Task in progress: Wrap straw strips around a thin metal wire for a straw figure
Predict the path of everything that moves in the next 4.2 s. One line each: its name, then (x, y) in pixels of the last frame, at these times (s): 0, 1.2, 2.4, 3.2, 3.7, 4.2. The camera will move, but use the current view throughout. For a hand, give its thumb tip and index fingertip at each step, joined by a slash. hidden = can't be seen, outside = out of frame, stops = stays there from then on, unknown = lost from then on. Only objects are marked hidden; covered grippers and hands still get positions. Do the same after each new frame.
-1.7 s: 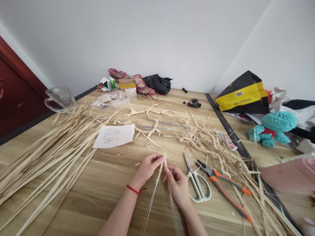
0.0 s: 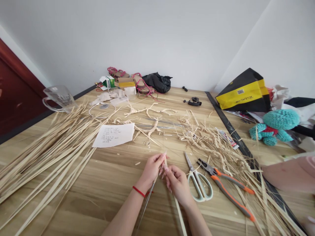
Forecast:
long flat straw strip: (176, 200) (177, 197) (176, 197) (180, 198) (179, 199) (184, 199)
left hand: (166, 154)/(168, 160) (165, 153)/(169, 158) (169, 156)/(175, 160) (170, 156)/(172, 161) (170, 156)/(175, 160) (173, 164)/(177, 157)
right hand: (166, 168)/(165, 177) (169, 166)/(166, 173) (171, 164)/(167, 173) (171, 165)/(168, 175) (172, 165)/(169, 174) (178, 162)/(173, 168)

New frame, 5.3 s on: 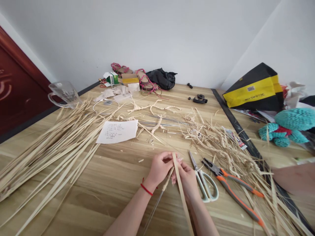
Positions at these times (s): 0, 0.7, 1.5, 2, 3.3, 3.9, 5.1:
long flat straw strip: (182, 193) (181, 192) (174, 193) (172, 193) (156, 146) (156, 146) (151, 146)
left hand: (179, 159)/(179, 155) (180, 161)/(180, 155) (179, 158)/(178, 156) (178, 156)/(176, 158) (175, 152)/(177, 160) (176, 153)/(176, 161) (134, 136)/(137, 137)
right hand: (175, 162)/(174, 168) (176, 162)/(172, 169) (175, 163)/(171, 167) (175, 161)/(171, 166) (178, 160)/(175, 165) (177, 161)/(173, 164) (180, 160)/(179, 164)

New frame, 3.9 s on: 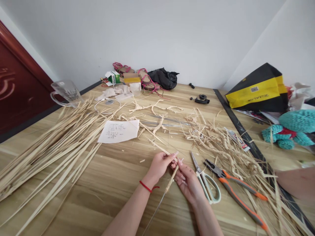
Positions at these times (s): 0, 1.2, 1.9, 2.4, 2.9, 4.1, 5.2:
long flat straw strip: (158, 147) (153, 146) (152, 175) (153, 172) (151, 182) (178, 218) (155, 208)
left hand: (178, 154)/(179, 162) (135, 136)/(138, 137) (167, 158)/(166, 162) (164, 151)/(162, 155) (163, 158)/(158, 162) (174, 164)/(171, 169) (169, 160)/(174, 161)
right hand: (180, 162)/(175, 165) (183, 161)/(182, 165) (179, 165)/(178, 158) (179, 164)/(179, 156) (181, 162)/(180, 158) (177, 164)/(175, 158) (176, 168)/(176, 162)

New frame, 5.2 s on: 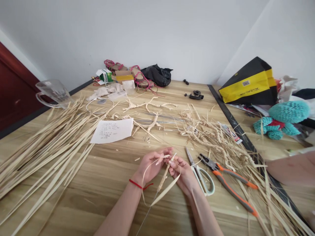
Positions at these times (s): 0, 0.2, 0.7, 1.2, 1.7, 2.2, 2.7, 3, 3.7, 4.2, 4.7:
thin metal wire with straw-wrapped end: (161, 185) (161, 185) (162, 180) (158, 174) (155, 174) (156, 184) (156, 180) (157, 181) (156, 175) (156, 177) (157, 178)
long flat straw strip: (149, 205) (150, 206) (175, 212) (175, 197) (172, 193) (157, 193) (166, 199) (168, 203) (176, 196) (183, 198) (184, 197)
left hand: (163, 157)/(167, 158) (164, 156)/(173, 152) (170, 156)/(172, 164) (167, 153)/(173, 154) (165, 150)/(169, 153) (174, 161)/(177, 164) (171, 158)/(173, 160) (172, 161)/(177, 159) (167, 156)/(167, 143) (169, 158)/(171, 153) (170, 160)/(173, 154)
right hand: (170, 164)/(170, 158) (171, 163)/(170, 157) (173, 159)/(173, 154) (173, 159)/(173, 149) (182, 155)/(182, 150) (173, 155)/(176, 155) (173, 155)/(176, 159) (175, 154)/(176, 159) (182, 152)/(180, 156) (183, 154)/(180, 153) (179, 158)/(176, 158)

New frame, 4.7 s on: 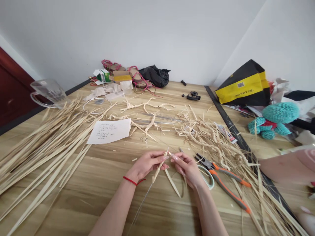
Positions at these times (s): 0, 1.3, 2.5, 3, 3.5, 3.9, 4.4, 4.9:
thin metal wire with straw-wrapped end: (154, 178) (159, 189) (159, 196) (159, 198) (160, 199) stops
long flat straw strip: (180, 196) (197, 191) (199, 196) stops
left hand: (167, 160)/(170, 154) (177, 172)/(179, 157) (178, 180)/(182, 161) (177, 182)/(183, 161) (178, 183)/(184, 164) (177, 185)/(184, 162) (177, 186)/(183, 162) (177, 185)/(185, 164)
right hand: (176, 157)/(173, 158) (184, 163)/(184, 163) (184, 170)/(185, 170) stops

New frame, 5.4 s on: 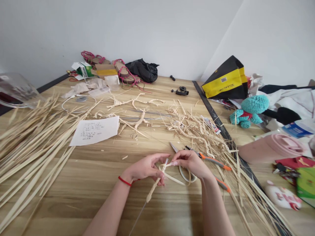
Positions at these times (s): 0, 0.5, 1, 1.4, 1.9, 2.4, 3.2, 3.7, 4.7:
thin metal wire with straw-wrapped end: (150, 195) (150, 194) (151, 193) (152, 194) (151, 191) (149, 188) (150, 185) (159, 177) (156, 173)
long flat straw strip: (186, 184) (186, 183) (187, 187) (186, 186) (189, 180) (178, 183) (173, 179) (172, 162) (157, 185)
left hand: (166, 178)/(172, 156) (166, 178)/(169, 161) (167, 177)/(170, 159) (169, 178)/(172, 155) (167, 177)/(168, 151) (165, 173)/(165, 150) (162, 154)/(161, 160) (156, 150)/(151, 159) (127, 135)/(133, 151)
right hand: (172, 164)/(173, 164) (172, 163)/(173, 163) (171, 167)/(172, 168) (170, 163)/(174, 159) (165, 163)/(169, 156) (162, 160)/(166, 161) (161, 153)/(166, 157) (170, 147)/(173, 151) (169, 142)/(166, 144)

